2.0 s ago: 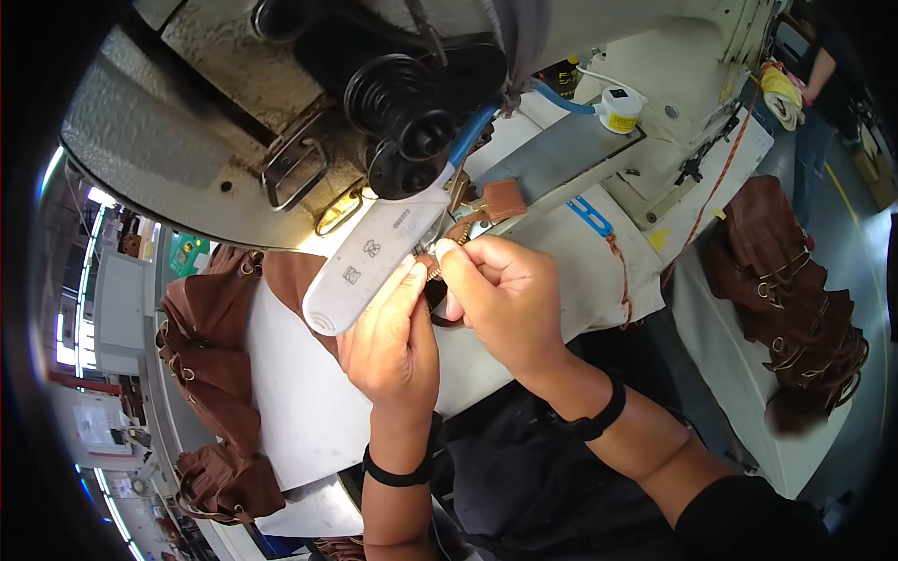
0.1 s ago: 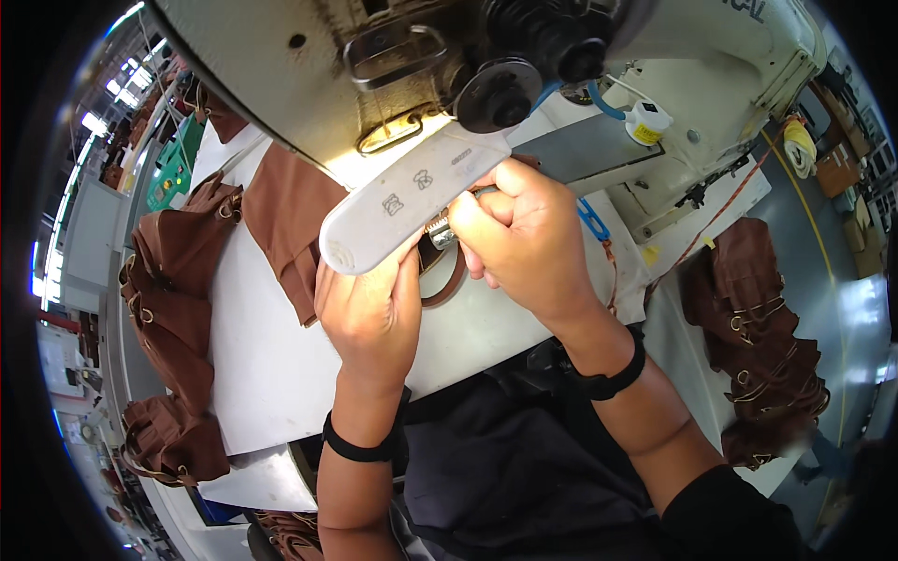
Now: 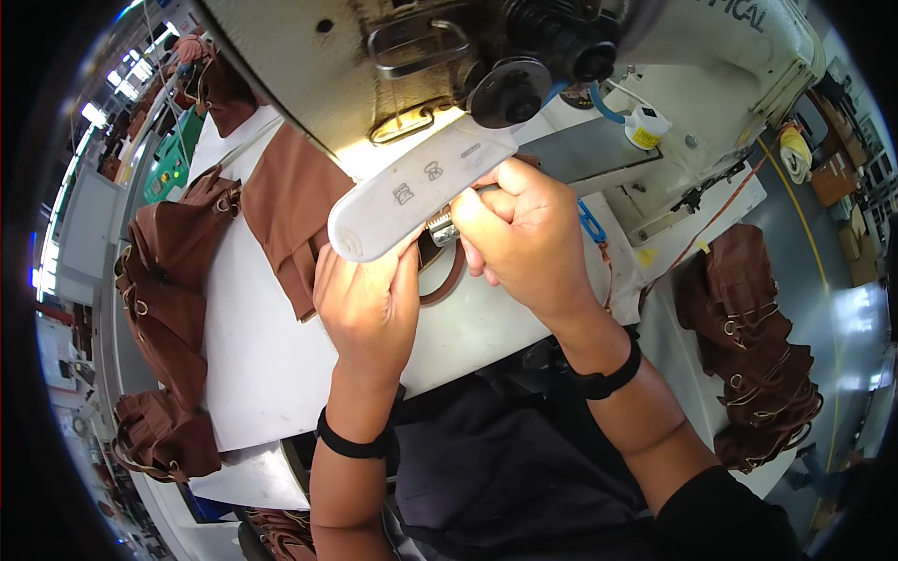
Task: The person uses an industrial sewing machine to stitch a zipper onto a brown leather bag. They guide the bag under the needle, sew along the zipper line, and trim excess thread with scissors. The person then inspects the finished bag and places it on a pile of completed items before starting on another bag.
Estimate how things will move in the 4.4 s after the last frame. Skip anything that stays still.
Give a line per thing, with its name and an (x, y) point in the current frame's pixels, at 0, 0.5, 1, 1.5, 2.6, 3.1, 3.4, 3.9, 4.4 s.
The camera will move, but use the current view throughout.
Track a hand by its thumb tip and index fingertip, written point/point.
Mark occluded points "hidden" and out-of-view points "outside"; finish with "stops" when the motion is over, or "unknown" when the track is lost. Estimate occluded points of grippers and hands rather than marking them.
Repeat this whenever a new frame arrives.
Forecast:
brown leather handbag with zipper: (297, 213) (321, 209) (316, 185) (325, 189) (307, 201) (294, 217) (283, 207) (280, 188) (325, 300)
left hand: (403, 236)/(411, 222) (396, 236)/(413, 208) (399, 248)/(410, 229) (408, 240)/(417, 217) (393, 241)/(412, 215) (387, 244)/(409, 215) (387, 244)/(407, 215) (383, 219)/(393, 176) (394, 198)/(419, 157)
right hand: (455, 198)/(450, 195) (824, 152)/(807, 100) outside/(770, 9) (821, 83)/(804, 85) (828, 63)/(807, 63) (789, 5)/(780, 14) unknown

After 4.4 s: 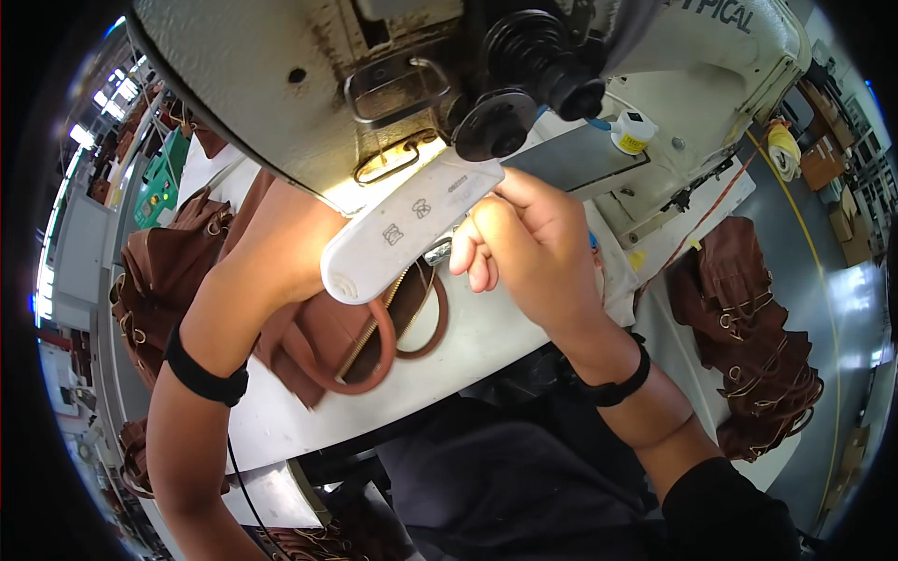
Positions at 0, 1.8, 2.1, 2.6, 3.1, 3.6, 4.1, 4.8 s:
brown leather handbag with zipper: (320, 325) (392, 383) (400, 383) (398, 391) (408, 395) stops
left hand: (382, 219)/(404, 176) (321, 199)/(328, 194) (357, 216)/(360, 210) (370, 235)/(376, 244) (378, 252)/(385, 262) (379, 244)/(383, 250) (377, 247)/(384, 253) (400, 239)/(400, 230)
right hand: (479, 199)/(448, 211) (522, 338)/(505, 340) (519, 336)/(500, 338) (454, 303)/(443, 289) (441, 268)/(414, 272) (477, 309)/(453, 284) (439, 324)/(420, 298) (443, 301)/(428, 294)

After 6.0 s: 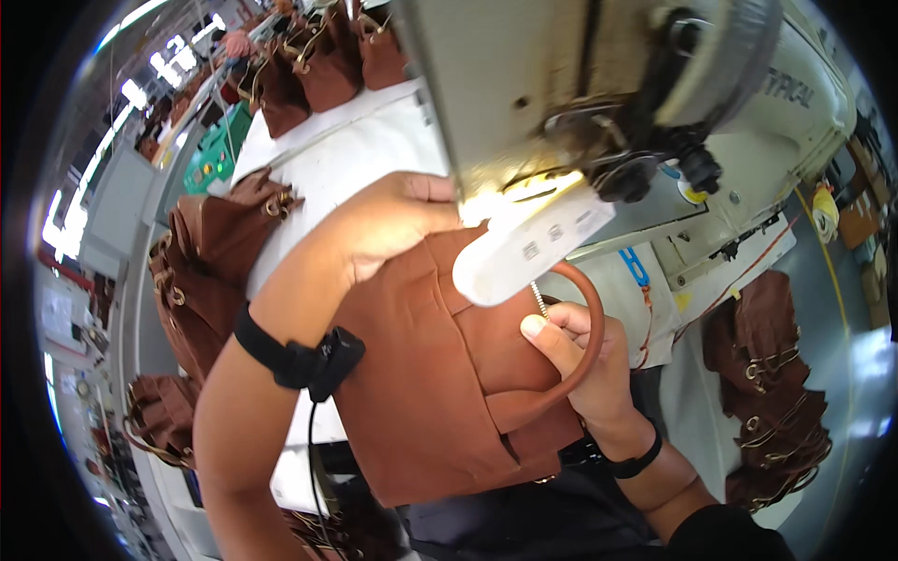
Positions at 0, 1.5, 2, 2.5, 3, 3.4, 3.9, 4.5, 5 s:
brown leather handbag with zipper: (442, 379) (460, 367) (482, 369) (483, 367) (478, 369) (473, 363) (423, 336) (475, 352) (460, 343)
left hand: (474, 220)/(485, 213) (521, 433)/(531, 431) (515, 437)/(531, 434) (527, 434)/(532, 433) (528, 435)/(535, 436) (524, 443)/(534, 441) (555, 405)/(575, 347) (470, 403)/(416, 347) (561, 467)/(540, 384)
right hand: (527, 325)/(528, 341) (545, 416)/(547, 443) (545, 408)/(546, 436) (556, 402)/(542, 435) (566, 391)/(559, 432) (548, 422)/(562, 442) (552, 425)/(567, 441) (544, 441)/(556, 460) (550, 445)/(563, 460)

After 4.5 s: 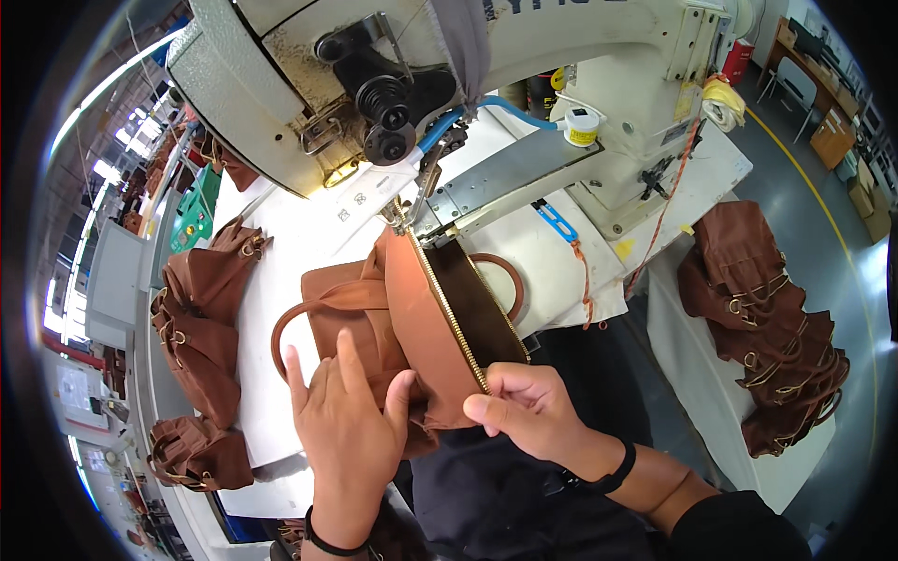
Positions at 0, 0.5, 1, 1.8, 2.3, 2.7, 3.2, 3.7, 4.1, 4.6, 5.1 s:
brown leather handbag with zipper: (400, 330) (388, 325) (386, 320) (374, 312) (365, 308) (344, 299) (332, 280) (338, 258) (337, 258) (323, 276) (321, 272)
left hand: (409, 378)/(361, 338) (501, 427)/(464, 349) (495, 416)/(429, 328) (476, 373)/(422, 293) (469, 362)/(417, 283) (456, 348)/(425, 289) (432, 311)/(409, 263) (434, 294)/(397, 254) (428, 284)/(395, 252) (403, 288)/(405, 272) (402, 283)/(400, 264)
right hand: (472, 401)/(498, 421) (483, 406)/(503, 421) (476, 398)/(495, 415) (460, 347)/(476, 371) (453, 334)/(471, 359) (443, 319)/(455, 341) (424, 275)/(432, 303) (425, 250)/(419, 271) (435, 254)/(436, 279) (423, 263)/(420, 282) (420, 256)/(417, 276)

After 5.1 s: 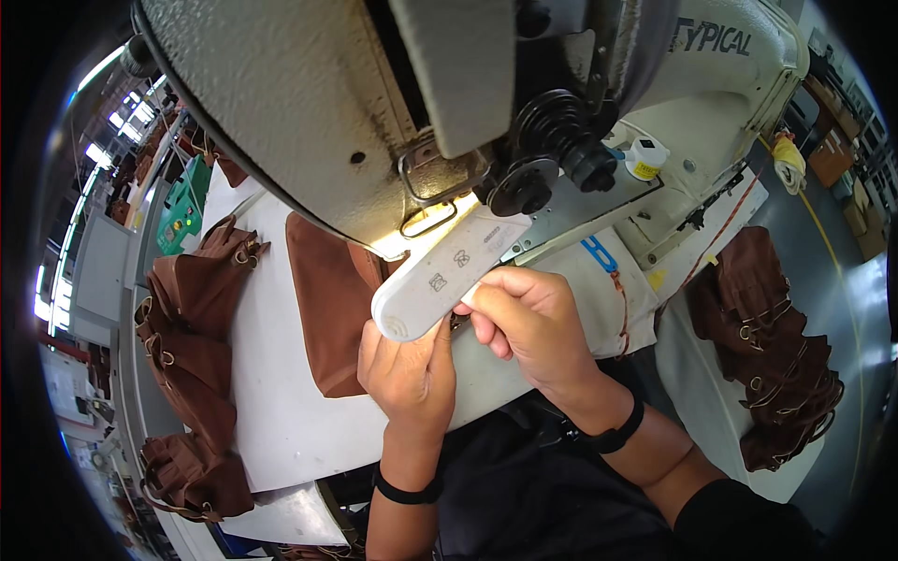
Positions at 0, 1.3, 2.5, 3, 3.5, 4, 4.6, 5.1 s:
brown leather handbag with zipper: (344, 302) (334, 302) (388, 298) (430, 386) (450, 409) (438, 409) (451, 409) (453, 415)
left hand: (439, 314)/(441, 295) (433, 291)/(431, 274) (418, 274)/(420, 255) (411, 313)/(417, 290) (417, 262)/(423, 276) (425, 272)/(443, 258) (429, 256)/(432, 267) (393, 278)/(402, 285)
right hand: (468, 288)/(462, 311) (470, 249)/(473, 268) (529, 271)/(509, 258) (453, 332)/(446, 321) (473, 304)/(466, 311) (733, 217)/(709, 196) (863, 145)/(832, 105) (470, 323)/(440, 308)

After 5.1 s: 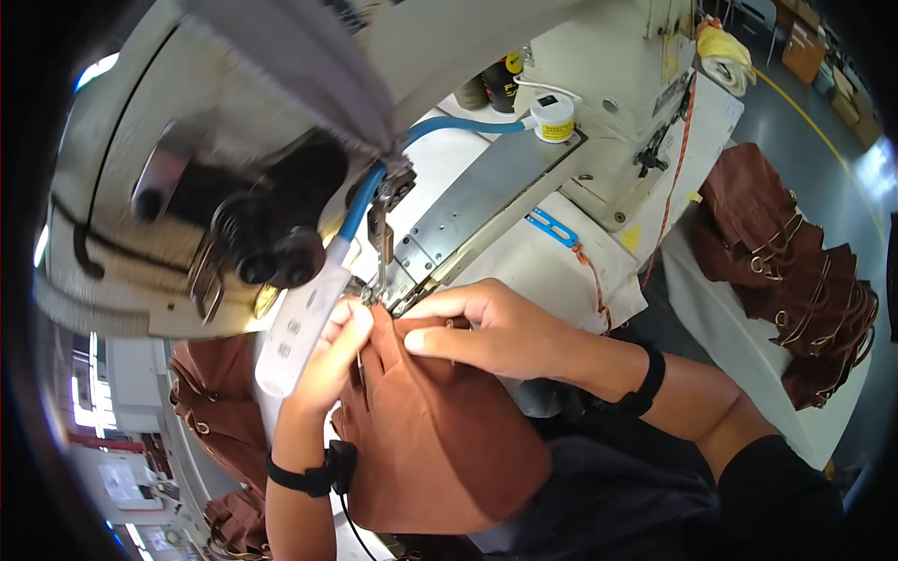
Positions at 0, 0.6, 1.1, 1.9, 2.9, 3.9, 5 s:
brown leather handbag with zipper: (435, 428) (443, 435) (439, 421) (417, 414) (427, 404) (346, 386) (344, 383)
left hand: (354, 312)/(370, 314) (402, 345)/(392, 321) (403, 328)/(381, 321) (402, 327)/(378, 255) (400, 312)/(372, 252) (431, 450)/(375, 355) (431, 384)/(383, 341)
right hand: (416, 343)/(394, 333) (419, 333)/(401, 336) (422, 318)/(439, 340) (414, 300)/(430, 290) (415, 279)/(420, 272) (421, 350)/(418, 337) (423, 347)/(398, 332)

